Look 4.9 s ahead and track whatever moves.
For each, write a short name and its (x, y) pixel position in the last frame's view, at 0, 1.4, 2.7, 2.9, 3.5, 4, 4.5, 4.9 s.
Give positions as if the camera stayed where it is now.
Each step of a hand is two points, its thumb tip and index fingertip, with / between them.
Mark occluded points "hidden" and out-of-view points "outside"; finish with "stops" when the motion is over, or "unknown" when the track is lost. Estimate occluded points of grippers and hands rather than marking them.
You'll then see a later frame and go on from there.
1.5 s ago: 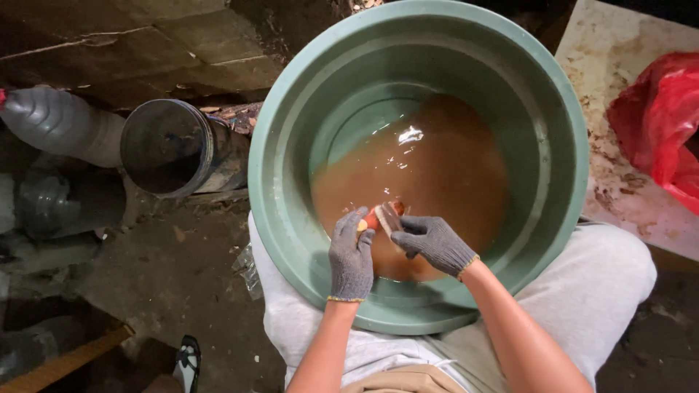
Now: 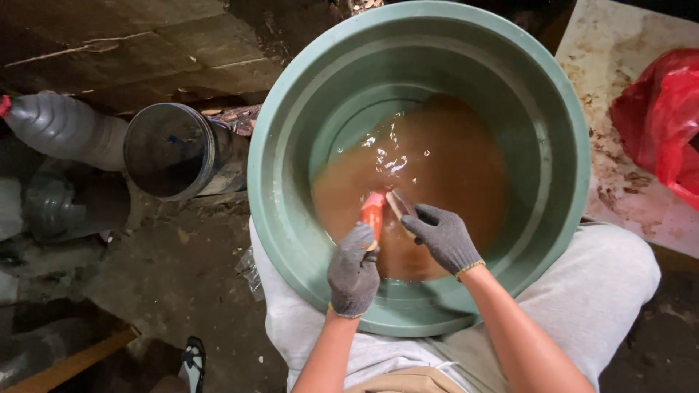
small scrubbing brush: (401, 210) (432, 187) (417, 197) (438, 189) (414, 197) (444, 186) (406, 201) (418, 187)
left hand: (370, 239)/(370, 230) (389, 239)/(382, 223) (379, 227)/(360, 214) (371, 225)/(354, 217) (380, 228)/(363, 215) (392, 234)/(377, 220) (393, 238)/(381, 224) (394, 238)/(384, 223)
right hand: (394, 219)/(405, 225) (419, 198)/(440, 187) (407, 204)/(420, 210) (426, 197)/(445, 209) (411, 209)/(427, 213) (429, 190)/(449, 195) (405, 210)/(412, 200) (418, 198)/(430, 187)

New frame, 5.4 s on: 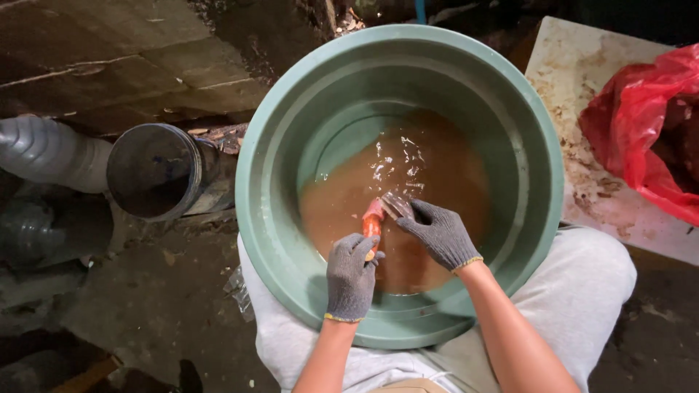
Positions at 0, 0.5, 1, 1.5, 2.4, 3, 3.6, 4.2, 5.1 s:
pink cassava root: (372, 225) (369, 228) (362, 226) (359, 231) (356, 230) (357, 235) (350, 240) (355, 237) (377, 231)
small scrubbing brush: (399, 209) (401, 215) (381, 233) (396, 224) (382, 247) (411, 204) (376, 238) (400, 219) (425, 207)
left hand: (379, 246)/(377, 237) (372, 247)/(367, 236) (368, 247)/(361, 236) (362, 248)/(359, 233) (356, 245)/(356, 226) (360, 241)/(343, 225) (358, 239)/(335, 235) (356, 237)/(333, 246) (374, 250)/(362, 241)
right hand: (393, 219)/(406, 205) (399, 226)/(411, 221) (376, 249)/(386, 247) (397, 245)/(406, 215) (387, 263)/(390, 246) (410, 219)/(425, 208) (377, 250)/(382, 240) (398, 233)/(408, 234) (411, 215)/(426, 221)

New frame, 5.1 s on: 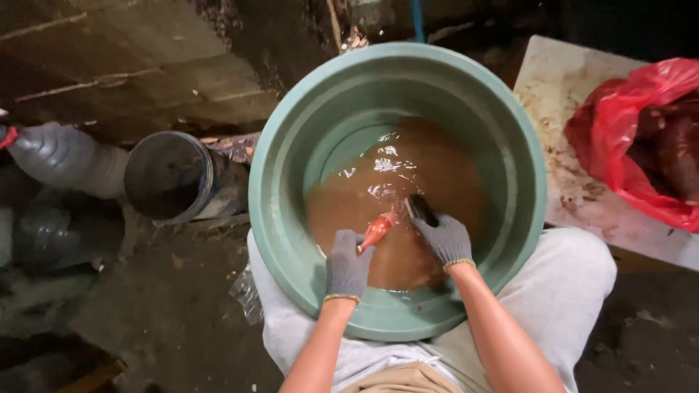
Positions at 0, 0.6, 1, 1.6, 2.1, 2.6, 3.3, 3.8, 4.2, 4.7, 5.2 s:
pink cassava root: (376, 231) (371, 235) (370, 238) (373, 236) (383, 212) (361, 167) (327, 165) (332, 193) (364, 198) (389, 197) (372, 204)
small scrubbing brush: (421, 210) (398, 234) (389, 250) (390, 233) (436, 209) (429, 214) (434, 203) (429, 203) (420, 210) (432, 215) (420, 208)
left hand: (373, 249)/(362, 240) (368, 247)/(360, 244) (369, 256)/(356, 250) (374, 240)/(364, 251) (375, 227)/(361, 237) (348, 194)/(348, 205) (326, 187)/(307, 181) (275, 214)/(286, 221) (313, 227)/(325, 258) (346, 248)/(376, 261) (340, 253)/(353, 281)
right hand: (407, 216)/(421, 223) (392, 246)/(408, 240) (385, 260)/(399, 254) (384, 247)/(396, 233) (433, 223)/(449, 204) (411, 213)/(427, 219) (427, 212)/(446, 209) (428, 213)/(439, 211) (421, 218)/(427, 214) (421, 221)/(429, 212) (417, 216)/(422, 208)

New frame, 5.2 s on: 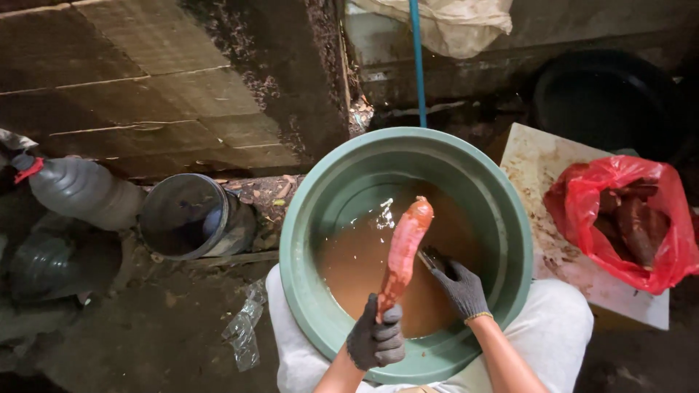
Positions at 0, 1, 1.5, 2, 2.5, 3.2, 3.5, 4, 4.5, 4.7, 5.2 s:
pink cassava root: (401, 257) (381, 269) (379, 273) (375, 275) (368, 273) (375, 277) (374, 271) (389, 270) (390, 271) (389, 271) (390, 289)
small scrubbing brush: (434, 261) (436, 262) (436, 263) (431, 264) (431, 262) (426, 263) (430, 261) (404, 273) (403, 274) (445, 236) (446, 244)
left hand: (372, 297)/(383, 322) (380, 286)/(379, 299) (378, 283)/(385, 293) (392, 298)/(385, 299) (378, 308)/(365, 318) (380, 310)/(366, 313) (380, 304)/(368, 308) (388, 305)/(379, 302) (386, 307)/(379, 301) (391, 307)/(380, 311) (386, 326)/(377, 327)
right hand: (431, 267)/(434, 261) (430, 268)/(434, 262) (422, 266)/(437, 265) (431, 273)/(446, 278) (432, 273)/(441, 262) (431, 274)/(439, 258) (436, 273)/(444, 256) (412, 288)/(413, 264) (409, 284)/(419, 286) (450, 250)/(451, 255) (449, 259)/(462, 243)

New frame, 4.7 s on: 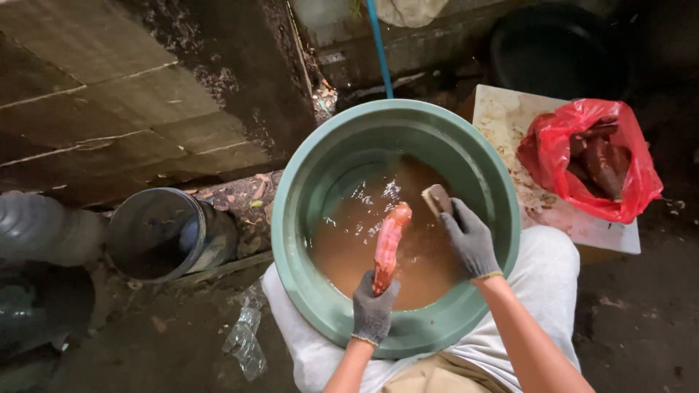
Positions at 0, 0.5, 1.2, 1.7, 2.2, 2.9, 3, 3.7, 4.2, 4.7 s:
pink cassava root: (388, 247) (391, 264) (382, 267) (400, 276) (398, 274) (389, 262) (383, 259) (365, 256) stops
small scrubbing brush: (438, 202) (439, 210) (404, 263) (412, 288) (421, 262) (440, 231) (442, 231) (428, 248) (423, 242) (420, 244)
left hand: (396, 282)/(386, 288) (395, 302)/(386, 304) (388, 305)/(382, 308) (398, 318)/(387, 319) (401, 317)/(391, 312) (393, 302)/(384, 298) (393, 299)/(386, 300) (384, 294)/(380, 296) stops
right hand: (445, 215)/(447, 220) (445, 224)/(455, 206) (413, 283)/(417, 258) (419, 311)/(419, 279) (433, 278)/(434, 271) (447, 241)/(454, 228) (448, 233)/(444, 228) (439, 248)/(423, 256) (424, 254)/(433, 236) (425, 257)/(434, 241)

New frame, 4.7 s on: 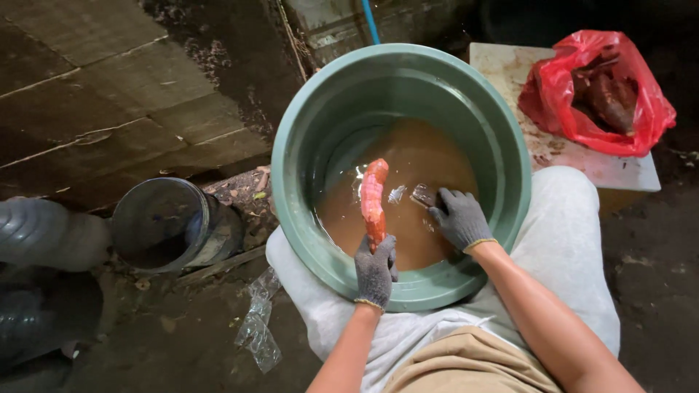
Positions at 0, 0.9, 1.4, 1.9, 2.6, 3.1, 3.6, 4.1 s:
pink cassava root: (372, 202) (387, 207) (389, 208) (390, 207) (381, 212) (386, 214) (390, 204) (409, 207)
small scrubbing brush: (426, 198) (399, 181) (396, 177) (412, 163) (439, 179) (430, 192) (427, 162) (440, 156)
left hand: (393, 238)/(389, 242) (401, 246)/(391, 254) (403, 249)/(394, 248) (405, 244)/(395, 246) (390, 230)/(394, 239) (390, 228)/(398, 241) (402, 235)/(395, 246) (416, 245)/(405, 252)
right hand: (433, 210)/(440, 193) (409, 196)/(408, 170) (402, 195)/(405, 167) (419, 180)/(424, 153) (445, 190)/(454, 172) (433, 198)/(444, 185) (432, 177)/(443, 154) (449, 165)/(446, 160)

